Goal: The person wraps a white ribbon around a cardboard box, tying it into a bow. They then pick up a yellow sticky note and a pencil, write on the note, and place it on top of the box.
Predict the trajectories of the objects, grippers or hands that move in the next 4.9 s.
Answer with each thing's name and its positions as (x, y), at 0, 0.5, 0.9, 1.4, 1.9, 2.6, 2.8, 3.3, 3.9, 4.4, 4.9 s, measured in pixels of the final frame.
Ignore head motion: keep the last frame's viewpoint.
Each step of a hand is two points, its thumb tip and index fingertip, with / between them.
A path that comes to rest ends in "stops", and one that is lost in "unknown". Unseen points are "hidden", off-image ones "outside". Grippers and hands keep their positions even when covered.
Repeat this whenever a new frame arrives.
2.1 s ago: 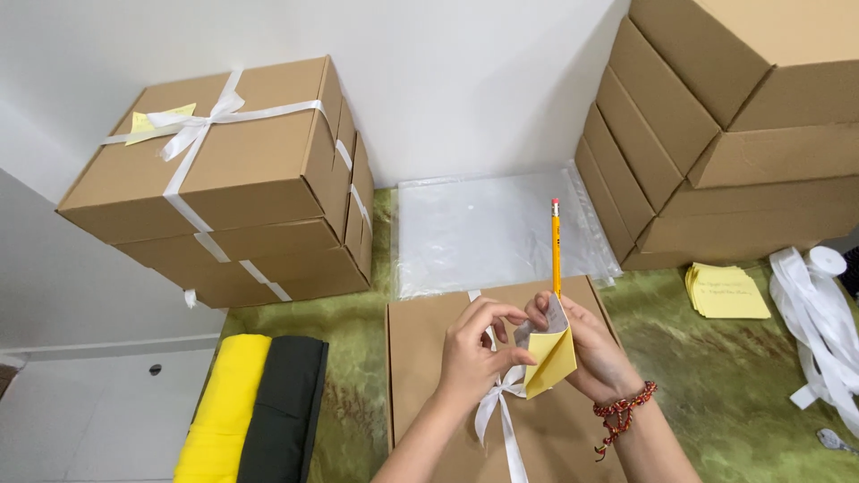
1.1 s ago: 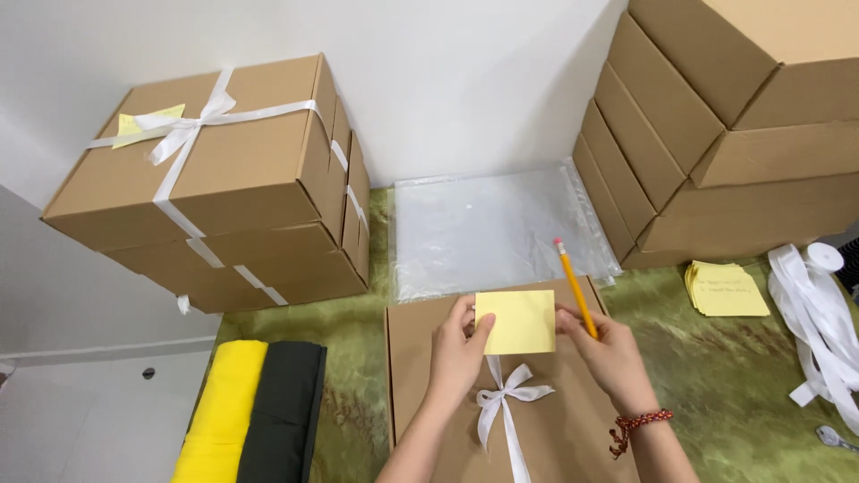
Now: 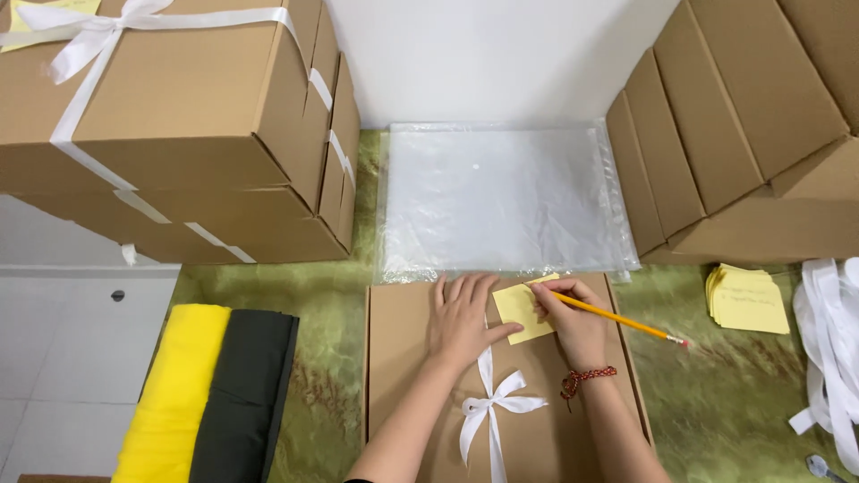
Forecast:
yellow pencil: (607, 315) (577, 319) (566, 321) (574, 317) (572, 320) (578, 321) (579, 321) (585, 323) (597, 326) (590, 315) (594, 312)
left hand: (519, 330)/(496, 276) (509, 315)/(495, 275) stops
right hand: (533, 285)/(541, 284) (515, 288)/(519, 292) (514, 288)/(516, 299) (515, 287)/(521, 297) (517, 289)/(522, 301) (522, 290)/(526, 301) (524, 291)/(526, 301) (529, 289)/(530, 300) (532, 281)/(542, 279) (525, 282)/(533, 296) (534, 280)/(540, 296)

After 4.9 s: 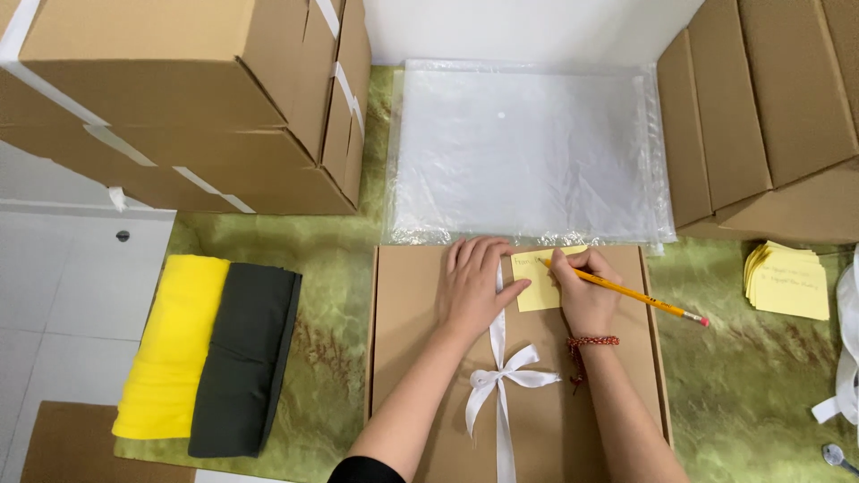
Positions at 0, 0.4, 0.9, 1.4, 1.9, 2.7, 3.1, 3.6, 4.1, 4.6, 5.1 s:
yellow pencil: (623, 291) (623, 291) (629, 293) (627, 291) (628, 292) (633, 294) (636, 293) (639, 291) (641, 289) (648, 291) (649, 290)
right hand: (557, 251)/(562, 269) (559, 251)/(565, 269) (564, 251)/(570, 270) (564, 250)/(569, 267) (566, 249)/(570, 268) (571, 250)/(571, 268) (573, 251)/(574, 268) (575, 245)/(577, 262) (577, 247)/(580, 264) (587, 250)/(587, 265) (588, 251)/(586, 262)

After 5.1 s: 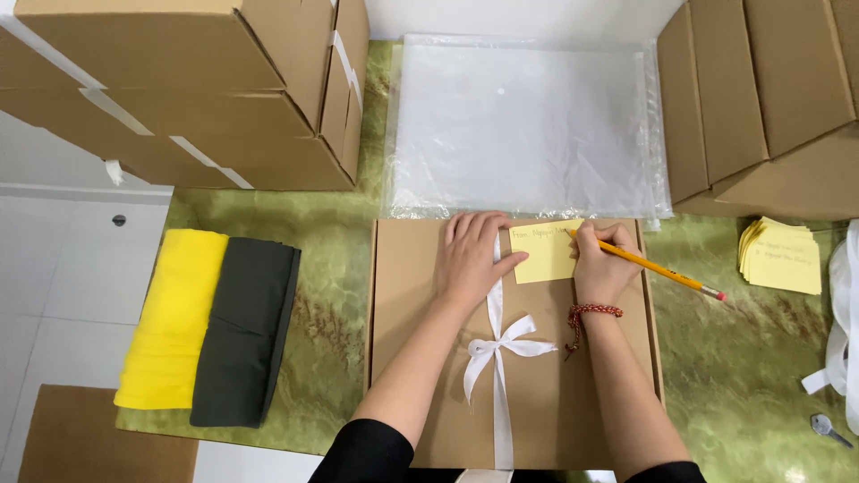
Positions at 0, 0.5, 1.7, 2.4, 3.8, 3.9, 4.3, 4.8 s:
yellow pencil: (644, 264) (647, 267) (649, 270) (687, 301) (603, 281) (616, 280) (641, 291) (637, 295)
right hand: (584, 227)/(582, 238) (590, 223)/(589, 236) (596, 225)/(594, 238) (622, 241)/(624, 257) (549, 235)/(553, 230) (565, 232)/(570, 228) (581, 247)/(589, 244) (580, 252)/(584, 249)

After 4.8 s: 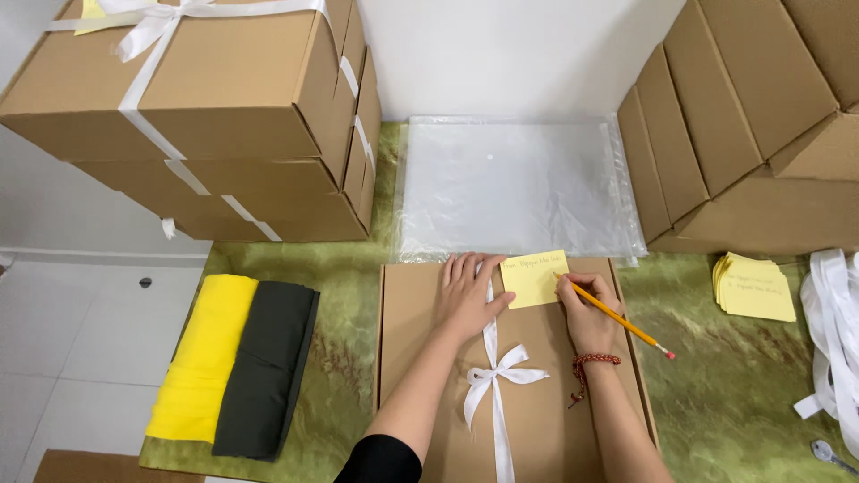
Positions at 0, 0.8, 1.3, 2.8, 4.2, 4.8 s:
yellow pencil: (615, 317) (593, 309) (568, 302) (635, 315) (600, 333) (606, 333)
right hand: (562, 281)/(565, 279) (538, 277)/(543, 274) (522, 275)/(524, 284) (580, 273)/(584, 281) (581, 276)/(578, 278) (587, 276)/(587, 268)

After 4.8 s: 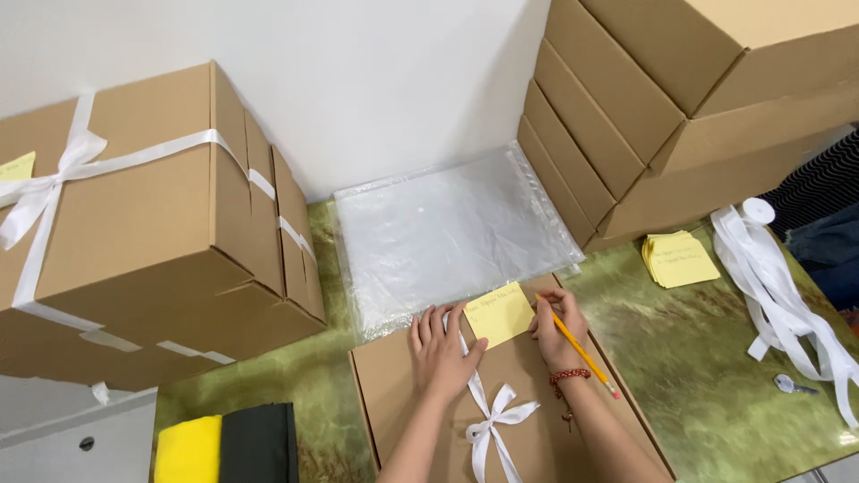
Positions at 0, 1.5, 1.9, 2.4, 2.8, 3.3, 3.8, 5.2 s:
yellow note card: (498, 315) (500, 337) (493, 336) stops
yellow pencil: (578, 347) (578, 365) (559, 323) (561, 332) (551, 328) stops
left hand: (485, 344)/(463, 304) (485, 362)/(463, 319) (486, 364)/(461, 320) (485, 362)/(463, 320) stops
right hand: (544, 300)/(541, 291) (524, 327)/(528, 317) (490, 322)/(501, 316) (497, 322)/(502, 320) (486, 317)/(496, 322) (492, 316)/(500, 326) (490, 315)/(501, 319) (496, 315)/(506, 326)

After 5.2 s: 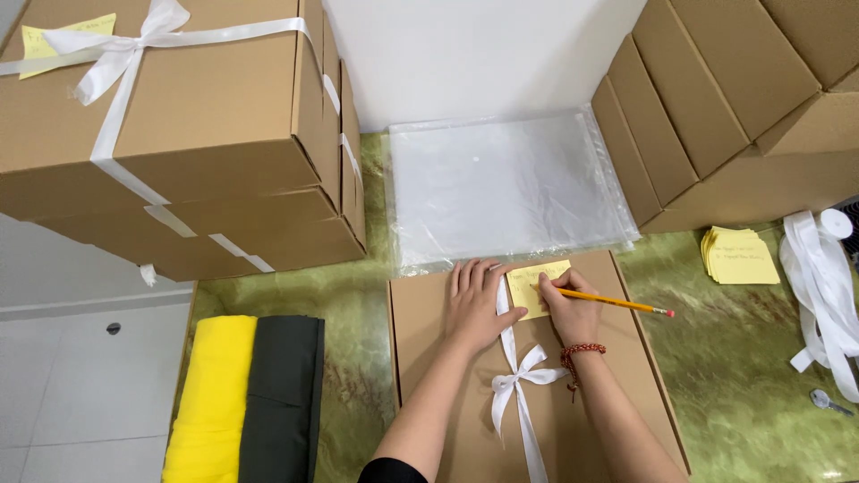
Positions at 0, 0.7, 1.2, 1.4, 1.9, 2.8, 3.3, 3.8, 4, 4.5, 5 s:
yellow note card: (541, 290) (541, 289) (541, 289) (540, 289) (540, 289) (541, 289) (540, 289) (541, 291) (549, 294) (557, 292) (560, 285)
yellow pencil: (603, 299) (598, 297) (599, 296) (603, 299) (606, 297) (609, 299) (612, 298) (647, 299) (682, 273) (672, 305) (683, 305)
right hand: (541, 276)/(549, 289) (537, 276)/(544, 289) (541, 280)/(548, 293) (544, 277)/(549, 290) (546, 277)/(551, 290) (553, 277)/(557, 289) (555, 277)/(559, 289) (583, 277)/(586, 284) (652, 272)/(649, 282) (644, 331)/(670, 311) (607, 321)/(592, 300)

